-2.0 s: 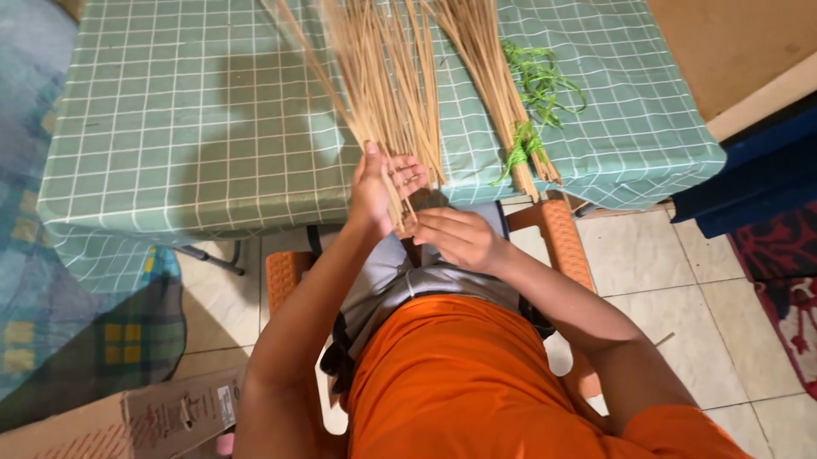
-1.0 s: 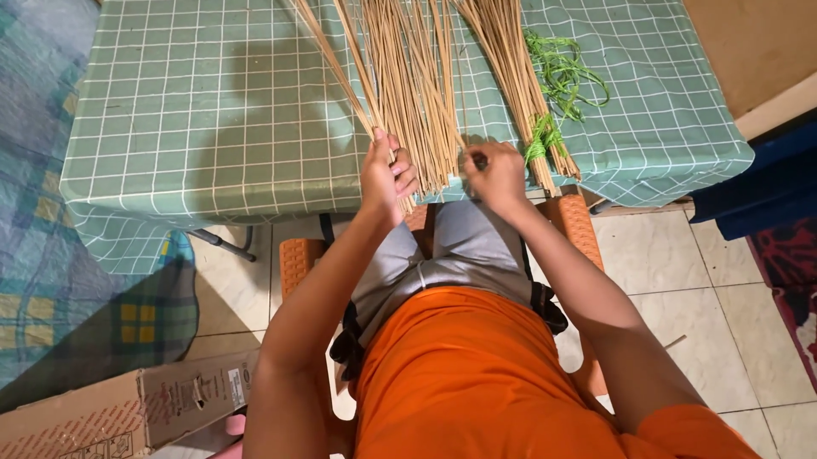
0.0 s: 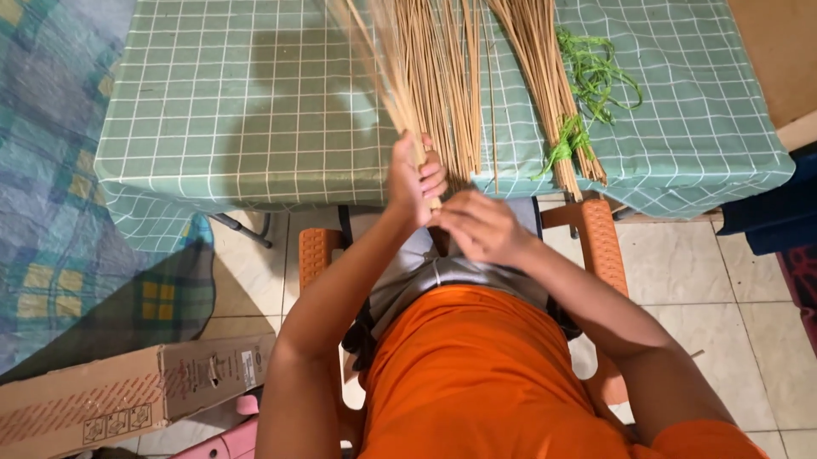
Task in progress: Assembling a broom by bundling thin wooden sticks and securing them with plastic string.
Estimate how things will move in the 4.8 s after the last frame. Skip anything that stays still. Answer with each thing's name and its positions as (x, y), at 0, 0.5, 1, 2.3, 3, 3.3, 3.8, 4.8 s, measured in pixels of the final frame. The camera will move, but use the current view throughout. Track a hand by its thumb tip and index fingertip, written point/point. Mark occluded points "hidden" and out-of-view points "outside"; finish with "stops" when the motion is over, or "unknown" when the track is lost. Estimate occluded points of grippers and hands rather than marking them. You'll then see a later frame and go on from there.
bundle of thin wooden sticks: (398, 107) (382, 98) (396, 98) (398, 97) (402, 104) (399, 106) (389, 106) (407, 110)
left hand: (404, 134)/(427, 145) (393, 125)/(409, 144) (408, 132)/(424, 149) (403, 128)/(421, 142) (414, 131)/(431, 142) (402, 132)/(420, 143) (389, 124)/(413, 139) (413, 128)/(431, 144)
right hand: (442, 225)/(437, 223) (508, 193)/(493, 175) (496, 186)/(494, 181) (475, 186)/(468, 176) (476, 200)/(477, 200) (442, 230)/(439, 219) (478, 193)/(464, 175) (474, 200)/(473, 193)

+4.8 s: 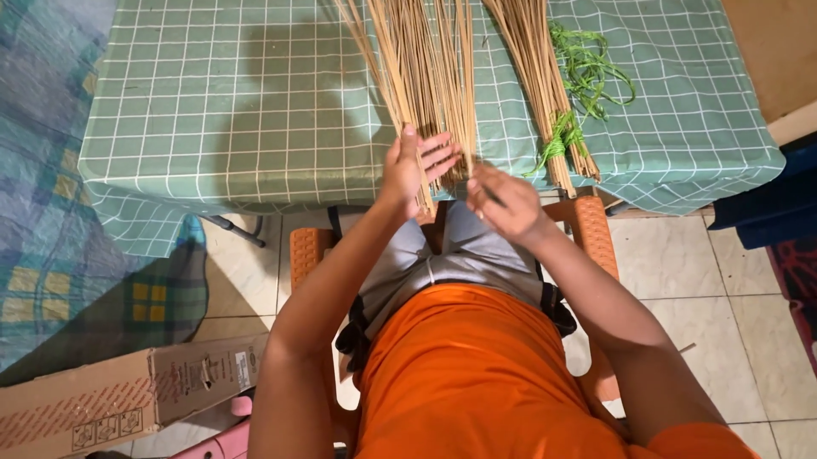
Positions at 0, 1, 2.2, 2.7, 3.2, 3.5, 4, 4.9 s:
bundle of thin wooden sticks: (400, 108) (398, 104) (407, 106) (398, 102) (408, 108) (408, 105) (372, 94) (383, 93)
left hand: (406, 127)/(425, 143) (401, 130)/(420, 144) (413, 135)/(427, 151) (400, 129)/(429, 146) (411, 135)/(433, 150) (407, 131)/(432, 150) (373, 115)/(398, 133) (389, 121)/(404, 140)
right hand: (468, 199)/(467, 191) (482, 184)/(467, 159) (456, 205)/(458, 209) (435, 228)/(432, 218) (437, 225)/(439, 202) (439, 224)/(444, 200) (455, 188)/(449, 182) (473, 174)/(472, 169)

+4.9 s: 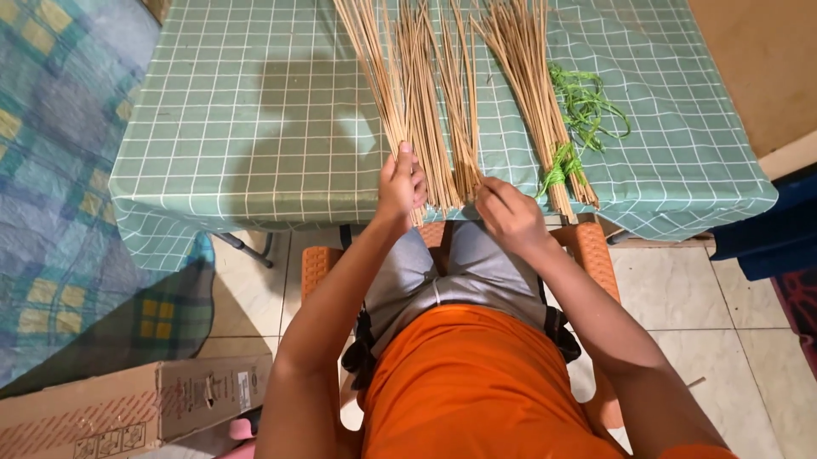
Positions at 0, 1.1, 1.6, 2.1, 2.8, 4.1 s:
bundle of thin wooden sticks: (393, 117) (395, 116) (420, 121) (395, 116) (409, 127) (385, 124)
left hand: (399, 143)/(412, 161) (404, 142)/(412, 149) (430, 148)/(440, 161) (407, 141)/(411, 148) (420, 151)/(422, 154) (397, 137)/(408, 154)
right hand: (477, 194)/(476, 189) (433, 246)/(434, 242) (447, 252)/(456, 236) (481, 206)/(475, 205) (458, 236)/(458, 225) (468, 203)/(467, 200)

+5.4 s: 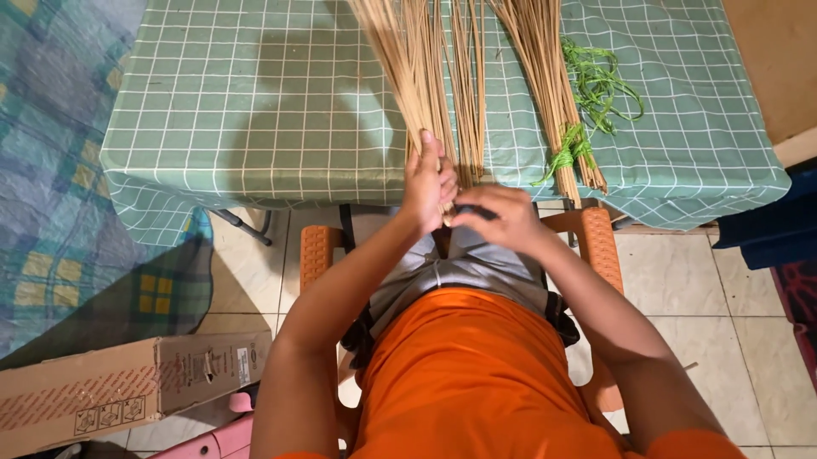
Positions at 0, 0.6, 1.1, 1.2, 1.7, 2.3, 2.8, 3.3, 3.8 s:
bundle of thin wooden sticks: (415, 110) (375, 104) (375, 103) (376, 103) (380, 104) (399, 104) stops
left hand: (419, 132)/(440, 152) (385, 116)/(406, 136) (387, 116)/(403, 137) (388, 114)/(403, 136) (392, 113)/(410, 133) (403, 111)/(422, 117) stops
right hand: (457, 211)/(458, 199) (484, 188)/(463, 166) (488, 182)/(483, 182) (493, 175)/(488, 178) (493, 193)/(487, 190) (491, 176)/(492, 172) (489, 198)/(464, 173) (478, 187)/(470, 186) (495, 180)/(486, 174)

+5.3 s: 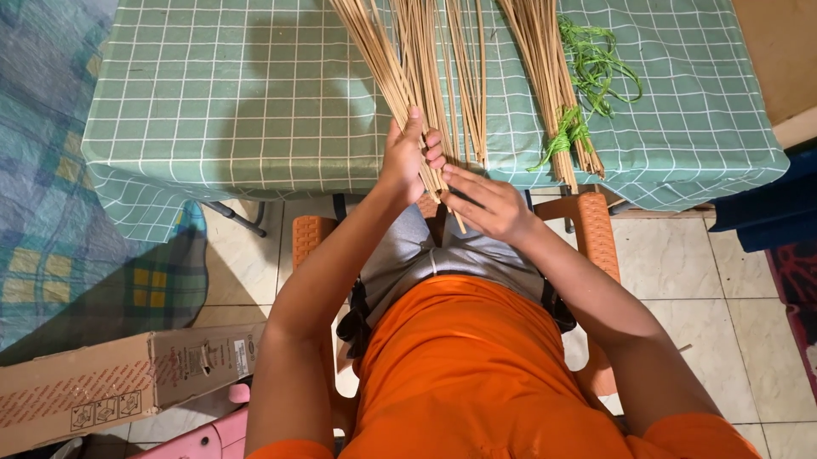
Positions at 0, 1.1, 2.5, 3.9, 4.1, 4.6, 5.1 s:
bundle of thin wooden sticks: (398, 96) (377, 95) (379, 87) (377, 93) (389, 94) (402, 93) (418, 99)
small bunch of thin wooden sticks: hidden hidden (475, 82) (500, 80) (508, 81) hidden hidden
left hand: (411, 109)/(415, 116) (393, 104)/(392, 106) (373, 99)/(403, 126) (379, 101)/(403, 125) (397, 100)/(420, 122) (403, 101)/(427, 107) (425, 109)/(438, 129)
right hand: (453, 207)/(440, 200) (451, 221)/(436, 187) (492, 158)/(485, 156) (526, 137)/(527, 147) (526, 142)/(525, 153) (448, 197)/(453, 201) (449, 197)/(442, 197)

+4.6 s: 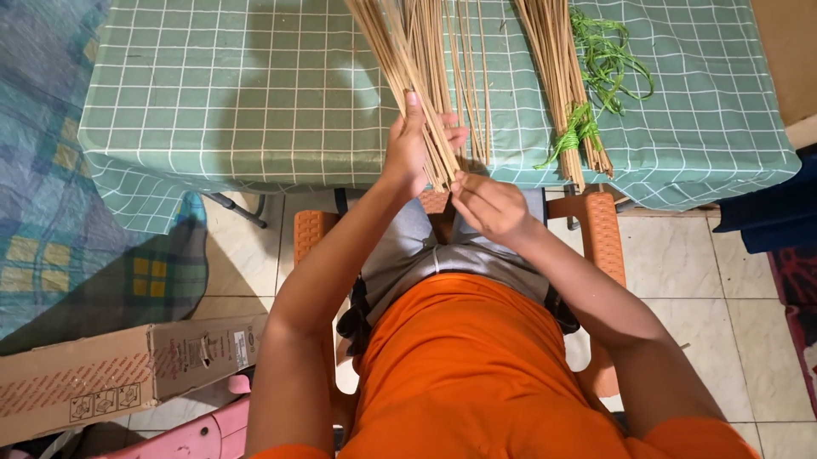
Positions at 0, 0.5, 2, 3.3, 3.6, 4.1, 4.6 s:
bundle of thin wooden sticks: (406, 87) (422, 93) (354, 88) (416, 96) (429, 99) (395, 89) (408, 88)
left hand: (407, 96)/(431, 101) (430, 104)/(442, 125) (417, 107)/(401, 151) (432, 111)/(431, 145) (458, 128)/(441, 158) (431, 109)/(416, 144) (423, 104)/(433, 135)
right hand: (451, 194)/(456, 199) (452, 194)/(445, 194) (472, 170)/(462, 139) (434, 241)/(431, 217) (444, 222)/(448, 207) (499, 165)/(498, 164) (449, 206)/(454, 215)

